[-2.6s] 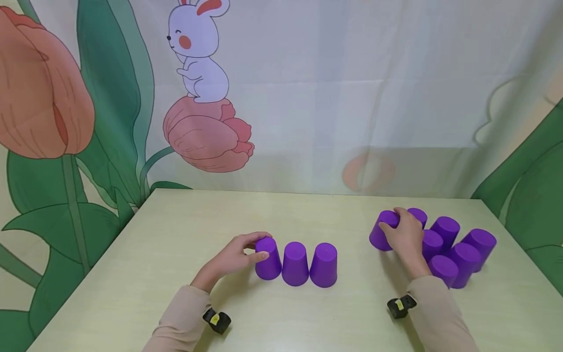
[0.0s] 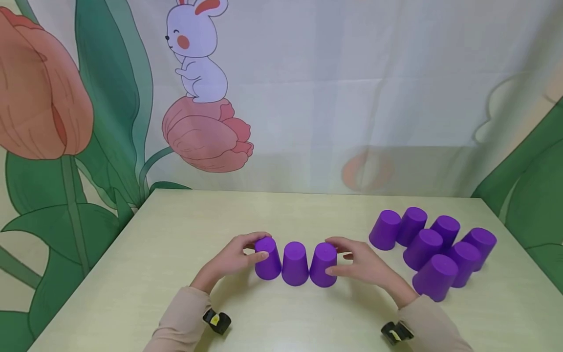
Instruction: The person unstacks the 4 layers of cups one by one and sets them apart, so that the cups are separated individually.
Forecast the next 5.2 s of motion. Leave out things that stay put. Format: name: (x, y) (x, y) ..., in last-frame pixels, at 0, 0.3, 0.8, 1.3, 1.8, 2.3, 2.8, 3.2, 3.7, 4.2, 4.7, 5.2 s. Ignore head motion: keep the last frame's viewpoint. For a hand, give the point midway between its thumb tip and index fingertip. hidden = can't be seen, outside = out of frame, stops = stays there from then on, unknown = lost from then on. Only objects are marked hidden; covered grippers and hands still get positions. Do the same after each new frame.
purple plastic cup: (324, 265) (323, 266) (332, 264) (347, 259) (366, 253) (380, 249) (383, 250) stops
right hand: (322, 249) (319, 250) (327, 247) (342, 242) (360, 236) (373, 230) (378, 231) (381, 231) (381, 225) (362, 228) (333, 235) (303, 242)

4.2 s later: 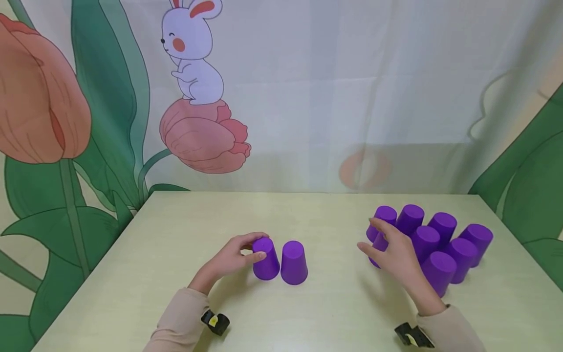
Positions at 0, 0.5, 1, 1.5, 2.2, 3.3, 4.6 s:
purple plastic cup: (294, 263) (294, 263) (294, 263) (293, 263) (303, 266) (361, 272) (401, 274)
right hand: (359, 226) (330, 234) (301, 241) (290, 247) (300, 249) (356, 253) (396, 256)

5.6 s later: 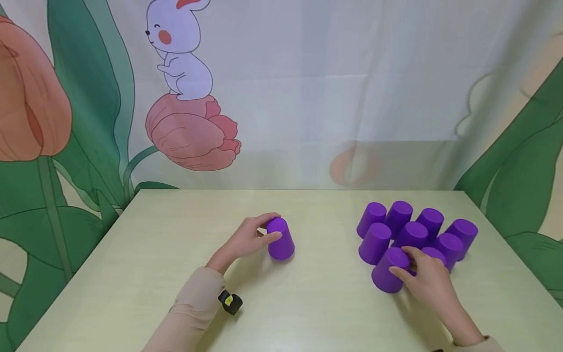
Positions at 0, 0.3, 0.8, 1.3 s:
purple plastic cup: (280, 239) (294, 226) (315, 219) (332, 214)
left hand: (282, 221) (296, 211) (318, 205) (334, 200)

